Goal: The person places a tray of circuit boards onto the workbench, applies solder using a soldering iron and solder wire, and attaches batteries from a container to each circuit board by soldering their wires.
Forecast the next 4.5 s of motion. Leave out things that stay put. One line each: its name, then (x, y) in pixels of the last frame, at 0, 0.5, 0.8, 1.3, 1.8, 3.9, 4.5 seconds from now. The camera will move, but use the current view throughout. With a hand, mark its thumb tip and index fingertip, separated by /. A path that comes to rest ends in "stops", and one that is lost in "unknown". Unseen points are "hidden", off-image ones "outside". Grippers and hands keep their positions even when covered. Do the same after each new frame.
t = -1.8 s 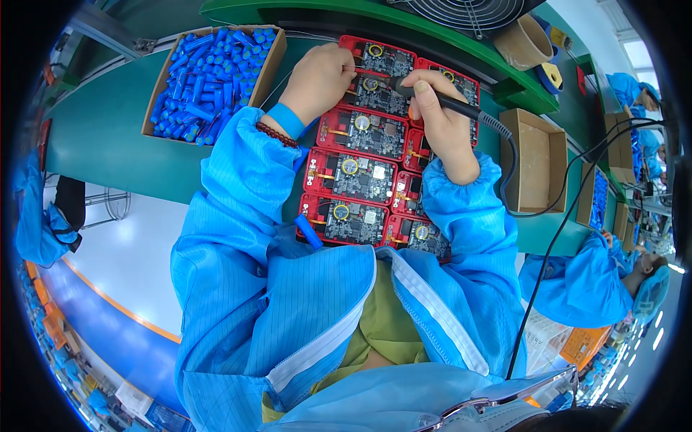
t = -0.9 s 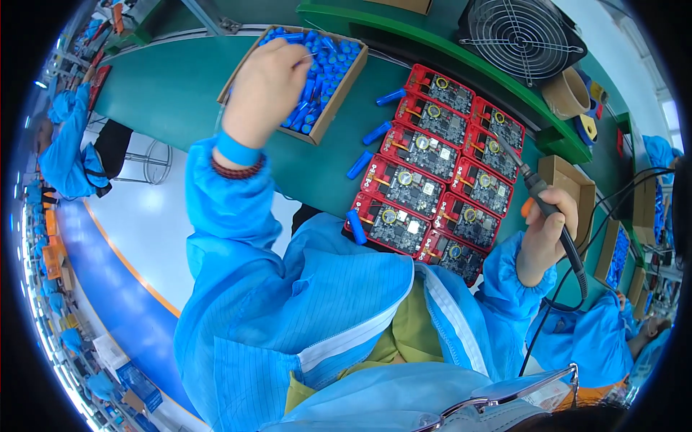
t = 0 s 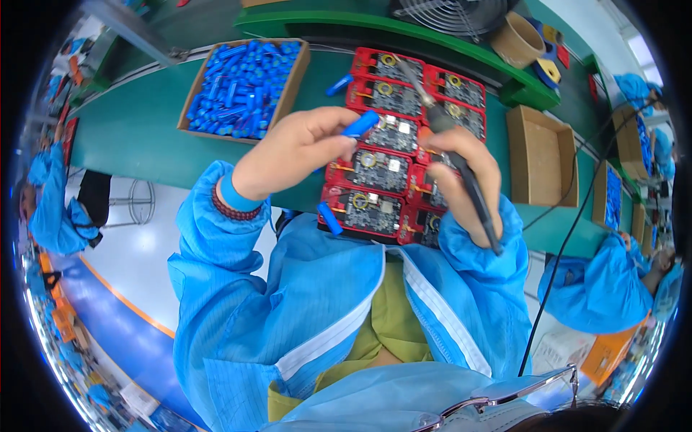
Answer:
black soldering iron: (449, 140) (450, 138) (464, 140) (463, 148) (467, 146) (454, 63) hidden
blue battery with wires: (361, 124) (421, 133) (413, 130) (412, 158) (411, 187) hidden hidden
left hand: (349, 144)/(364, 130) (406, 149)/(402, 129) (394, 144)/(394, 124) (422, 149)/(425, 131) (425, 151)/(423, 147) (372, 50)/(367, 52) (373, 52)/(367, 54)
right hand: (429, 171)/(435, 142) (418, 149)/(436, 116) (431, 144)/(448, 118) (437, 147)/(446, 127) (438, 150)/(454, 124) (431, 49)/(422, 53) unknown

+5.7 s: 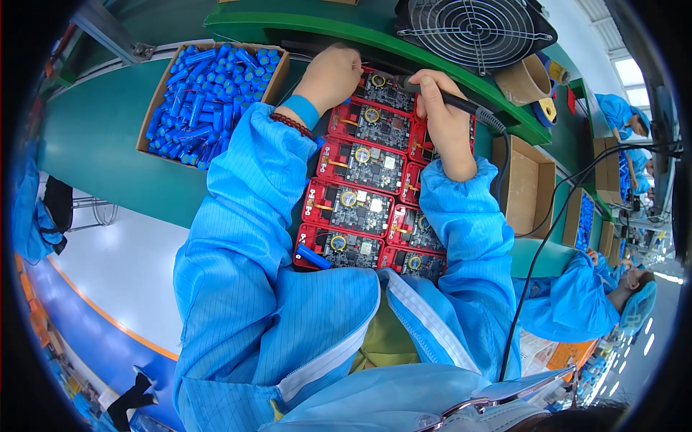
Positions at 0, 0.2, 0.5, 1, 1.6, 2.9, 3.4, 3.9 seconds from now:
black soldering iron: (446, 97) (445, 97) (448, 99) (470, 121) (536, 220) (513, 236) (470, 230) (498, 234)
blue battery with wires: hidden hidden hidden hidden hidden (322, 183) (417, 254) hidden
left hand: (356, 67)/(355, 68) (357, 67)/(355, 68) (356, 67)/(355, 67) (358, 66)/(356, 67) (303, 80)/(305, 69) (305, 151)/(311, 135) (432, 224)/(436, 211) (429, 216)/(427, 213)
right hand: (422, 79)/(411, 81) (421, 79)/(410, 82) (425, 80)/(414, 81) (454, 108)/(447, 104) (554, 238)/(539, 215) (507, 240)/(509, 221) (445, 224)/(465, 210) (482, 225)/(497, 215)

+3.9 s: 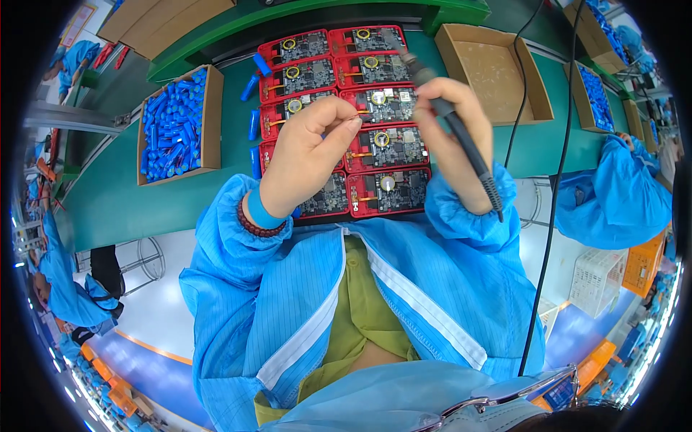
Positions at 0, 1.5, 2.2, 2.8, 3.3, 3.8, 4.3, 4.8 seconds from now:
black soldering iron: (446, 111) (423, 126) (522, 105) (457, 207) (452, 204) (456, 206) (452, 204) (450, 201)
left hand: (355, 124)/(357, 123) (384, 131)/(381, 134) (345, 137)/(342, 140) (367, 183)/(363, 181) unknown
right hand: (424, 110)/(425, 89) (400, 136)/(402, 110) (511, 94)/(512, 81) (451, 220)/(442, 207) (436, 207)/(433, 199) (442, 213)/(439, 203) (434, 206)/(432, 198) (431, 202)/(429, 195)

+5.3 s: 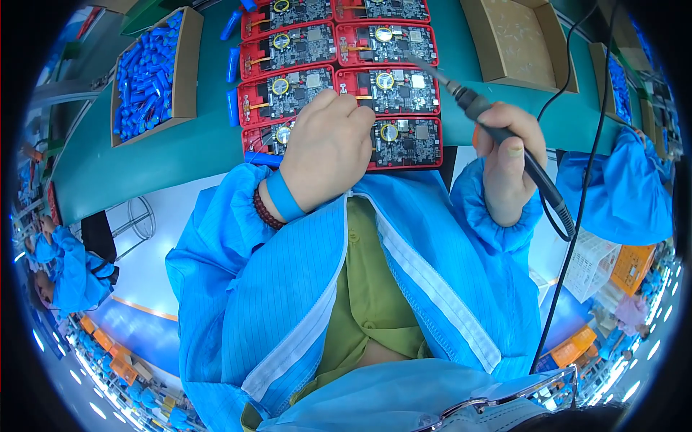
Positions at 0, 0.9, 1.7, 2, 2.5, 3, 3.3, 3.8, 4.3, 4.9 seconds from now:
black soldering iron: (497, 130) (536, 89) (523, 82) (510, 84) (420, 75) (419, 73) (413, 84) (570, 64) (466, 107) (456, 102)
right hand: (502, 142)/(478, 122) (539, 94)/(530, 73) (523, 85)/(511, 63) (508, 93)/(499, 67) (392, 86)/(390, 51) (393, 79)/(388, 51) (398, 85)/(391, 57) (562, 50)/(560, 39) (452, 103)/(443, 99) (440, 99)/(432, 94)

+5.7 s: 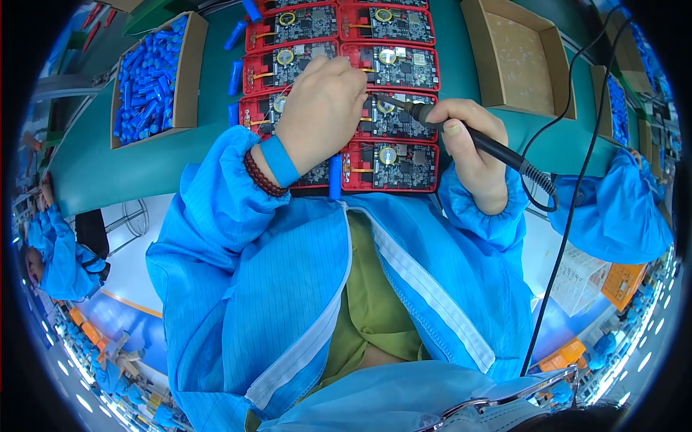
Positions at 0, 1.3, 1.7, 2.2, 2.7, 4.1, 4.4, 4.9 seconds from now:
black soldering iron: (454, 127) (528, 113) (517, 109) (502, 110) (431, 94) (531, 85) (457, 99) (552, 89)
blue battery with wires: hidden hidden hidden (173, 64) (395, 93) hidden hidden hidden
right hand: (439, 125)/(434, 118) (545, 126)/(522, 90) (533, 121)/(509, 90) (505, 123)/(491, 91) (399, 105)/(409, 69) (504, 76)/(522, 57) (428, 100)/(440, 77) (538, 76)/(549, 62)

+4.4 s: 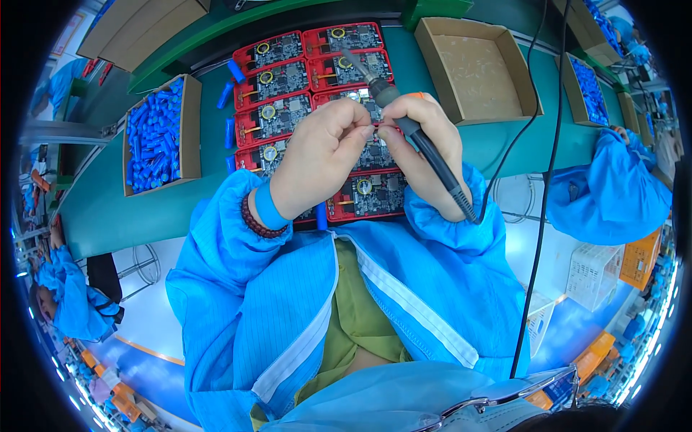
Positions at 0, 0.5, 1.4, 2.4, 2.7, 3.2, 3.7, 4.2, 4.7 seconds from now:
black soldering iron: (409, 126) (503, 93) (419, 106) (416, 105) (415, 105) (441, 96) (476, 90) (468, 92) (458, 98)
left hand: (366, 131)/(362, 129) (293, 105)/(291, 107) (331, 96)/(326, 97) (332, 97)/(328, 96) (332, 97)/(329, 96) (330, 97)/(328, 96) (289, 94)/(281, 87) (139, 141)/(136, 137) (179, 112)/(180, 106)
right hand: (386, 132)/(388, 111) (489, 85)/(495, 68) (396, 101)/(392, 100) (395, 101)/(391, 99) (393, 102)/(390, 100) (439, 98)/(426, 82) (492, 100)/(473, 77) (479, 101)/(461, 78) (459, 101)/(445, 81)

